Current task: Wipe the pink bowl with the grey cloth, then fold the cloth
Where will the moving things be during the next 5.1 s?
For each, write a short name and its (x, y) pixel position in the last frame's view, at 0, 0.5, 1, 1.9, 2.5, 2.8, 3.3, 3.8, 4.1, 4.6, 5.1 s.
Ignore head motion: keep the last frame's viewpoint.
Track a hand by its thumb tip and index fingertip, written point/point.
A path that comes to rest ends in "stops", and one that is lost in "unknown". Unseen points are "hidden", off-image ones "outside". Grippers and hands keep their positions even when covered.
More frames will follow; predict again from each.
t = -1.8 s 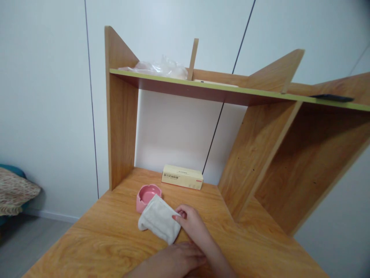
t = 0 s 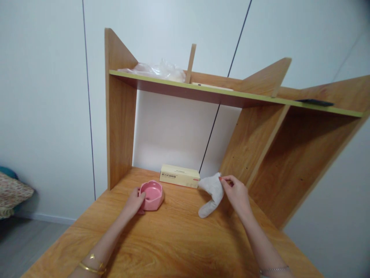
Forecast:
pink bowl: (151, 195) (170, 205) (171, 208) (171, 209) (173, 210) (174, 213) (177, 215) (180, 210) (179, 215) (181, 211) (177, 214)
grey cloth: (212, 194) (222, 202) (217, 220) (211, 219) (195, 225) (194, 226) (204, 224) (204, 227) stops
left hand: (144, 192)/(144, 190) (163, 199)/(161, 197) (165, 202)/(162, 198) (165, 203)/(160, 196) (172, 210)/(168, 195) (172, 215)/(173, 198) (179, 222)/(175, 196) (180, 222)/(173, 195) (177, 227)/(175, 195) (184, 230)/(172, 195) (178, 226)/(173, 196)
right hand: (222, 178)/(221, 182) (226, 178)/(226, 182) (211, 185)/(209, 180) (202, 187)/(196, 180) (186, 203)/(190, 194) (183, 210)/(190, 197) (190, 214)/(191, 201) (190, 211)/(188, 207) (190, 212)/(191, 209) (192, 209)/(189, 208) (189, 210)/(188, 209)

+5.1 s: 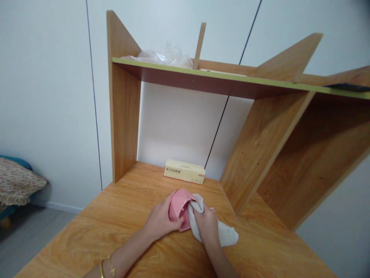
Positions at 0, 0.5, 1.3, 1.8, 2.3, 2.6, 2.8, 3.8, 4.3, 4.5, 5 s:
left hand: (182, 220)/(177, 191) (189, 226)/(176, 189) (182, 215)/(175, 189) (180, 219)/(175, 188) (175, 221)/(180, 190) (179, 220)/(180, 190) (187, 226)/(175, 187) (186, 222)/(174, 186) (181, 221)/(178, 189) (180, 224)/(181, 192) (185, 223)/(178, 189)

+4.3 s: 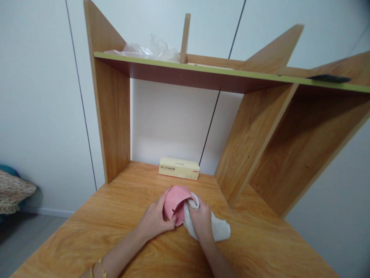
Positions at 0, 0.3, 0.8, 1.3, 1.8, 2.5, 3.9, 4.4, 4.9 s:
left hand: (175, 218)/(171, 186) (173, 220)/(174, 188) (178, 219)/(171, 186) (173, 219)/(176, 189) (174, 217)/(171, 186) (178, 217)/(170, 185) (176, 212)/(167, 183) (175, 217)/(175, 191) (167, 205)/(168, 190)

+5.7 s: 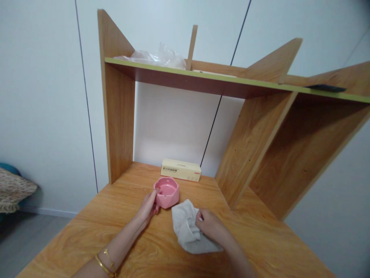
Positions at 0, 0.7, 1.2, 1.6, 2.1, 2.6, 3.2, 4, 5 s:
pink bowl: (166, 192) (169, 191) (208, 198) (212, 201) stops
grey cloth: (191, 229) (182, 236) (182, 236) (182, 236) (182, 236) (181, 222) (173, 207) (176, 209) (176, 223)
left hand: (158, 188)/(161, 199) (163, 187)/(165, 194) (168, 192)/(169, 199) (168, 196)/(170, 200) (170, 206)/(173, 207) (162, 203)/(162, 202) (147, 190)/(149, 187) (155, 196)/(156, 200) (155, 195)/(157, 192)
right hand: (199, 220)/(196, 223) (180, 188)/(178, 189) (220, 197)/(217, 204) (223, 200)/(222, 207) (200, 221)/(200, 224) (198, 213)/(196, 212) (195, 207)/(191, 208) (200, 212)/(193, 210) (196, 213)/(189, 209)

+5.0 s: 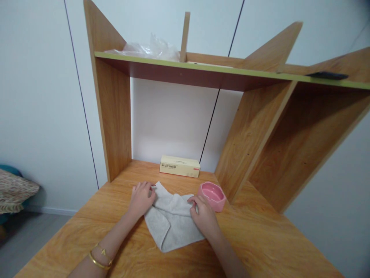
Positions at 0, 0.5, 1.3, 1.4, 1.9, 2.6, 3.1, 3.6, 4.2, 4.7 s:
grey cloth: (174, 219) (174, 218) (164, 222) (163, 223) (161, 222) (162, 224) (162, 222) (165, 224) stops
left hand: (154, 192)/(155, 189) (159, 201)/(164, 199) (143, 198)/(144, 197) (137, 203)/(141, 198) (139, 202)/(147, 194) (153, 193)/(159, 190) (125, 220)/(129, 223) (121, 240)/(125, 246) (122, 242)/(125, 247) (121, 260)/(133, 249)
right hand: (195, 208)/(188, 204) (192, 212)/(187, 207) (194, 217)/(187, 211) (193, 219)/(186, 212) (188, 217)/(181, 208) (185, 226)/(176, 223) (174, 217)/(180, 226) (198, 214)/(202, 220) (203, 219)/(206, 223) unknown

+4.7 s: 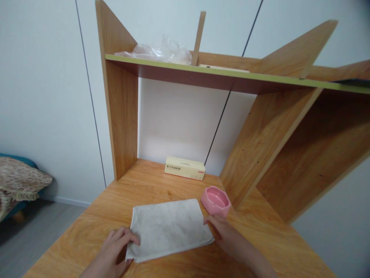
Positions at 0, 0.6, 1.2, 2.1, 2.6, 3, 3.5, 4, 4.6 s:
grey cloth: (169, 229) (167, 223) (167, 220) (170, 217) (166, 218) (168, 218) (152, 217) (148, 218) (175, 227)
left hand: (127, 259)/(139, 249) (134, 220)/(135, 223) (137, 223)/(142, 217) (141, 227)/(146, 217) (184, 248)/(174, 223) (184, 246)/(175, 224) (162, 241)/(162, 222) (130, 225)/(134, 220) (133, 227)/(134, 220)

